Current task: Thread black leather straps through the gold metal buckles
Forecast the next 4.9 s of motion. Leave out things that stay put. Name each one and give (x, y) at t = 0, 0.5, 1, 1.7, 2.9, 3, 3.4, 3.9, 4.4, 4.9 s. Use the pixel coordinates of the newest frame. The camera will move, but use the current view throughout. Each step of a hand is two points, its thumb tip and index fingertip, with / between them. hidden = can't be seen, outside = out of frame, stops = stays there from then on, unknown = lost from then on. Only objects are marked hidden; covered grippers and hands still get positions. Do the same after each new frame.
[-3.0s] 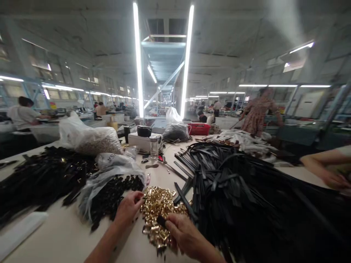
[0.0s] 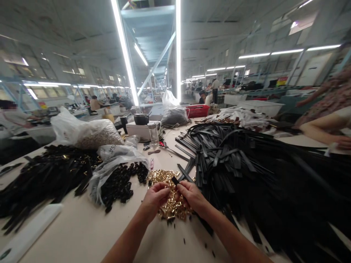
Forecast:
black leather strap: (177, 183) (179, 187) (181, 187) (172, 190) (171, 188) (170, 190) (171, 187) (169, 189) (171, 191) (170, 186)
left hand: (170, 188)/(168, 187) (174, 193)/(169, 182) (169, 187)/(168, 184) (165, 183)/(163, 181) (165, 184)/(164, 182) (164, 183)/(163, 182) (169, 185)/(169, 182) (166, 184)/(163, 181) (171, 189)/(169, 185) (170, 187)/(170, 185)
right hand: (175, 184)/(174, 190) (171, 191)/(169, 186) (174, 186)/(173, 190) (172, 192)/(172, 199) (171, 191)/(172, 199) (170, 193)/(171, 200) (172, 191)/(172, 199) (174, 193)/(173, 198) (172, 196)/(169, 198) (173, 190)/(176, 199)

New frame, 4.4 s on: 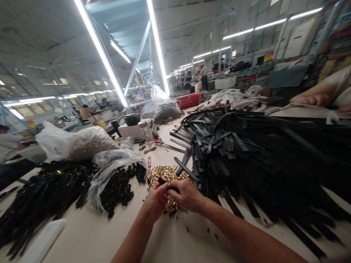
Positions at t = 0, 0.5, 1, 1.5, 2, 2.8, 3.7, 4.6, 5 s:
black leather strap: (169, 186) (167, 181) (166, 183) (164, 184) (167, 185) (171, 187) (167, 169) (170, 169) (173, 157)
gold metal buckle: (168, 186) (168, 184) (167, 184) (168, 185) (168, 187) (171, 188) (158, 191) (170, 184) (175, 176)
left hand: (169, 184)/(167, 181) (167, 182)/(167, 180) (165, 181)/(162, 180) (169, 183)/(168, 182) (168, 185)/(168, 182) (171, 187)/(171, 180) (163, 184)/(160, 184) (171, 184)/(170, 185) (150, 177)/(152, 175)
right hand: (170, 191)/(168, 193) (170, 185)/(175, 193) (173, 186)/(173, 192) (170, 186)/(170, 190) (172, 189)/(172, 190) (170, 188)/(175, 191) (175, 179)/(177, 185) (170, 180)/(166, 179) (173, 175)/(172, 177)

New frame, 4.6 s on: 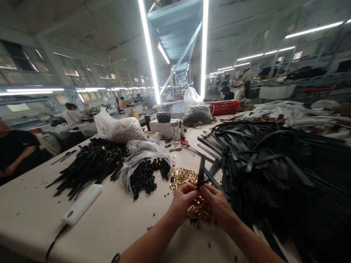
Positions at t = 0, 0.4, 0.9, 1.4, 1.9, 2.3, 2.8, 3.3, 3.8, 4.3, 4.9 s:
black leather strap: (201, 175) (207, 164) (201, 169) (196, 174) (196, 175) (195, 174) (195, 176) (193, 176) (190, 175) (186, 180) (186, 178)
gold metal buckle: (199, 191) (206, 185) (205, 186) hidden hidden hidden hidden hidden hidden hidden hidden
small black keeper loop: hidden hidden (173, 177) (190, 182) (194, 184) (195, 185) (200, 190) (199, 191) (194, 184) (195, 188) (196, 188)
left hand: (200, 192)/(198, 192) (178, 177)/(179, 176) (172, 181)/(173, 181) (189, 181)/(187, 181) (194, 186)/(191, 179) (193, 185)/(192, 180) (197, 191)/(197, 187) (199, 193)/(198, 190) (193, 182)/(192, 183) (195, 185)/(196, 185) (196, 186)/(199, 187)
right hand: (201, 187)/(194, 184) (205, 183)/(201, 185) (203, 184)/(201, 189) (200, 188)/(200, 194) (199, 187)/(198, 193) (199, 190)/(197, 194) (200, 195)/(198, 198) (197, 195)/(192, 193) (200, 190)/(200, 196) (198, 191)/(196, 196) (199, 192)/(193, 190)

